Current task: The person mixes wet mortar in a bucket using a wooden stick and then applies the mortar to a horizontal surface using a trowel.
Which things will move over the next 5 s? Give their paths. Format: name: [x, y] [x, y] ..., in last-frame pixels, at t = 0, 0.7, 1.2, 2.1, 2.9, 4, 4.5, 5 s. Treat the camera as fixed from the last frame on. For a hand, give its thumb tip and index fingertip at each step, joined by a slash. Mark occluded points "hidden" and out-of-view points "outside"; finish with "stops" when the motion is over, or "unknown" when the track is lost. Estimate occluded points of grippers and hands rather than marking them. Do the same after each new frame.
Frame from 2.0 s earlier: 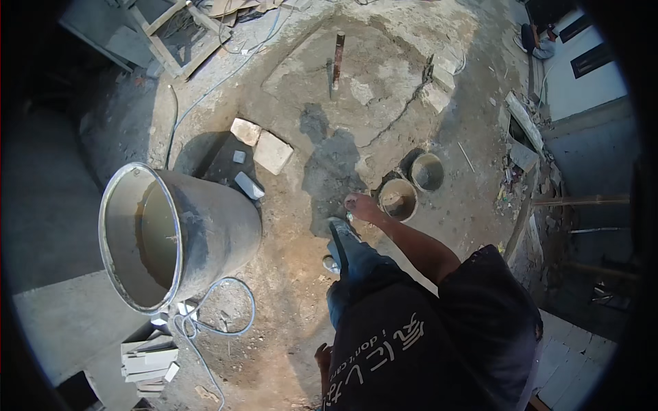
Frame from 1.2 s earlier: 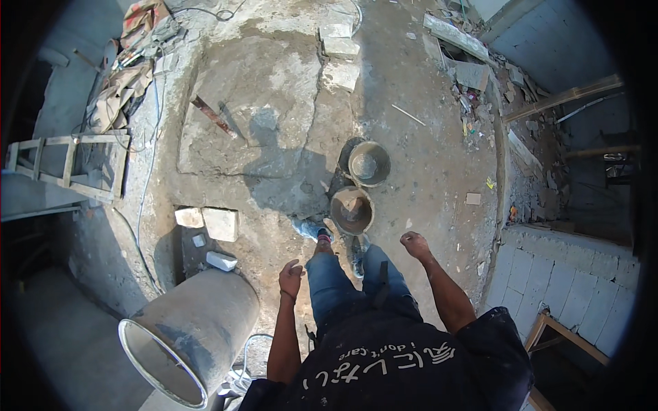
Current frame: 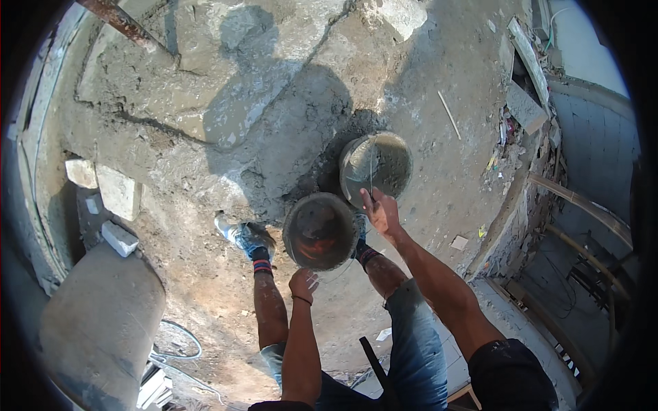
grey bucket with wire handle: [376, 170] [379, 71] [380, 59] [383, 65] stops
reddish bucket with wire handle: [321, 232] [311, 225] [304, 164] [289, 151] stops
hoe with wooden handle: [129, 28] [129, 28] [129, 28] [129, 28] [103, 20] [266, 42] [179, 110] [430, 6]
left hand: [305, 268]/[307, 267] [306, 251]/[313, 242] [273, 206]/[281, 197] [126, 254]/[126, 231] unknown
right hand: [361, 195]/[370, 197] [411, 55]/[406, 70] [397, 77]/[412, 63] [223, 401]/[279, 333] [136, 300]/[197, 246] outside [166, 74]/[171, 84] outside

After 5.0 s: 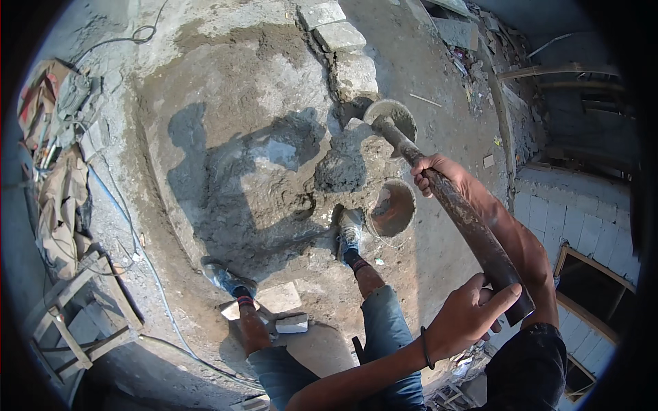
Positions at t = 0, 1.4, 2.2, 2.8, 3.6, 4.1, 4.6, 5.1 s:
hoe with wooden handle: [437, 185] [272, 153] [276, 203] [354, 192] [404, 160] [280, 242] [368, 216] [398, 186]
left hand: [514, 286]/[502, 294] [287, 224]/[282, 223] [290, 269]/[284, 271] [418, 286]/[424, 278] [344, 250]/[334, 235] [292, 299]/[286, 298] [423, 311]/[421, 291] [365, 269]/[352, 257]
right hand: [415, 168]/[417, 172] [256, 143]/[264, 144] [262, 190]/[267, 191] [335, 185]/[337, 187] [382, 163]/[385, 165] [272, 227]/[275, 230] [351, 205]/[354, 206] [396, 168]/[398, 170]

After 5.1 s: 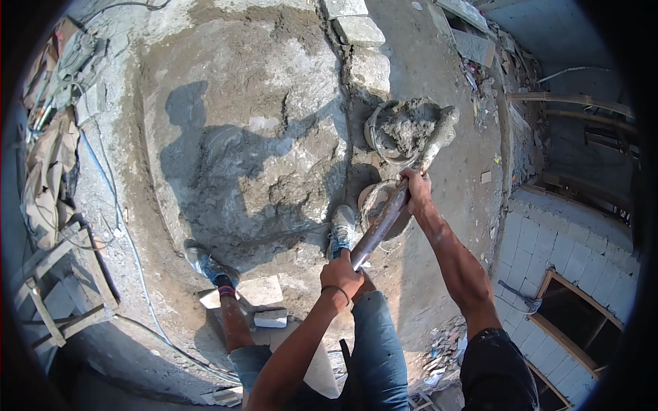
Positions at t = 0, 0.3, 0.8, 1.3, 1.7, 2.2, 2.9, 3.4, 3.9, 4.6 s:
hoe with wooden handle: [403, 190] [405, 179] [320, 162] [292, 236] [369, 232] [405, 266] [359, 176] [253, 241] [322, 246] [376, 260]
left hand: [360, 272]/[348, 258] [335, 261]/[328, 243] [317, 250]/[312, 241] [313, 299]/[309, 303] [425, 317]/[422, 318] [367, 353]/[351, 334] [304, 274]/[294, 263] [255, 309]/[247, 307] [347, 299]/[341, 314] [305, 310]/[300, 296]
right hand: [404, 170]/[406, 173] [396, 172]/[395, 175] [315, 142]/[318, 144] [287, 223]/[290, 225] [357, 217]/[358, 219] [401, 252]/[402, 253] [352, 166]/[353, 171] [250, 227]/[252, 229] [312, 223]/[314, 225] [374, 249]/[375, 252]

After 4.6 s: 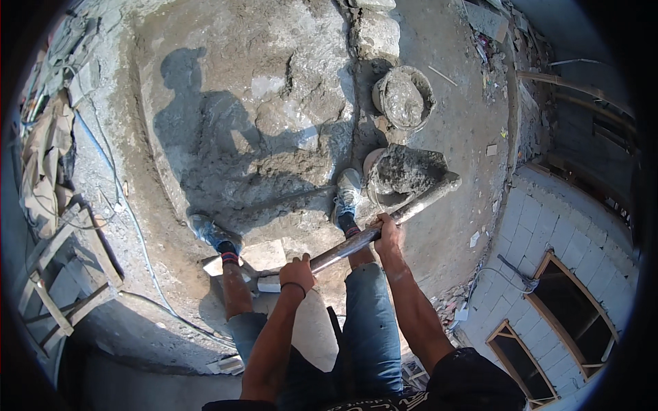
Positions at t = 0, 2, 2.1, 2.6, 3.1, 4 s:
hoe with wooden handle: [382, 226] [417, 258] [383, 236] [375, 227] [252, 173] [239, 153]
left hand: [311, 276]/[306, 262] [405, 360]/[380, 315] [335, 308]/[322, 288] [283, 296]/[278, 287] [242, 206]/[236, 196] [380, 267]/[373, 263]
right hand: [381, 214]/[382, 218] [414, 242]/[415, 243] [387, 227]/[388, 229] [373, 226]/[367, 225] [410, 238]/[408, 231] [467, 226]/[466, 223]

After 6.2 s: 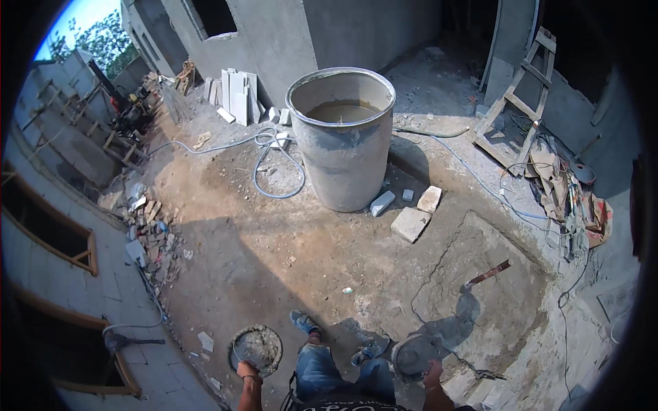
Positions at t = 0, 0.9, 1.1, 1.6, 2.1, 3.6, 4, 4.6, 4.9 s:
grey bucket with wire handle: [416, 359] [316, 260] [295, 236] [247, 186] [227, 170] [175, 126] [174, 115] [172, 104] [173, 99]
reddish bucket with wire handle: [256, 351] [272, 360] [251, 337] [206, 264] [178, 222] [147, 156] [146, 143] [148, 124] [151, 121]
left hand: [247, 356]/[250, 360] [261, 372]/[267, 371] [239, 344]/[246, 344] [194, 273]/[201, 270] [165, 222]/[171, 225] [140, 155]/[141, 156] [139, 142]/[141, 143] [142, 125]/[142, 125] [145, 120]/[147, 121]
right hand: [431, 360]/[431, 362] [320, 249]/[324, 256] [297, 227]/[301, 233] [243, 175]/[248, 178] [224, 159]/[226, 163] [174, 118]/[174, 120] [172, 110]/[172, 111] [171, 99]/[171, 100] [172, 94]/[172, 96]

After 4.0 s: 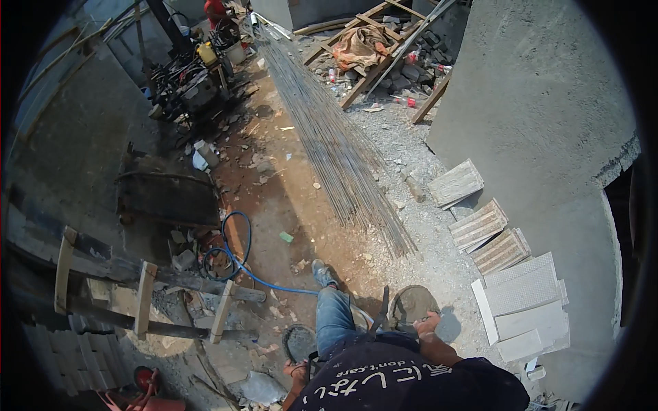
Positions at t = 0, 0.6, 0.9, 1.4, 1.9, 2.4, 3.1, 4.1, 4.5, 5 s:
grey bucket with wire handle: [415, 308] [373, 194] [352, 145] [326, 94] [305, 68] [304, 48] [311, 30] [368, 20] [387, 14] [401, 9]
reddish bucket with wire handle: [300, 345] [271, 220] [264, 173] [253, 117] [246, 86] [254, 57] [277, 31] [342, 12] [358, 9] [371, 6]
left hand: [287, 360]/[293, 363] [255, 229]/[258, 234] [250, 177]/[257, 182] [245, 120]/[252, 122] [239, 84]/[244, 89] [246, 55]/[249, 61] [276, 29]/[277, 34] [336, 10]/[336, 12] [353, 6]/[352, 9] [367, 4]/[367, 5]
right hand: [430, 312]/[428, 318] [391, 201]/[390, 207] [364, 143]/[364, 149] [334, 94]/[335, 99] [315, 64]/[317, 69] [309, 46]/[310, 50] [314, 28]/[313, 30] [369, 20]/[371, 20] [389, 13]/[389, 14] [404, 9]/[404, 9]

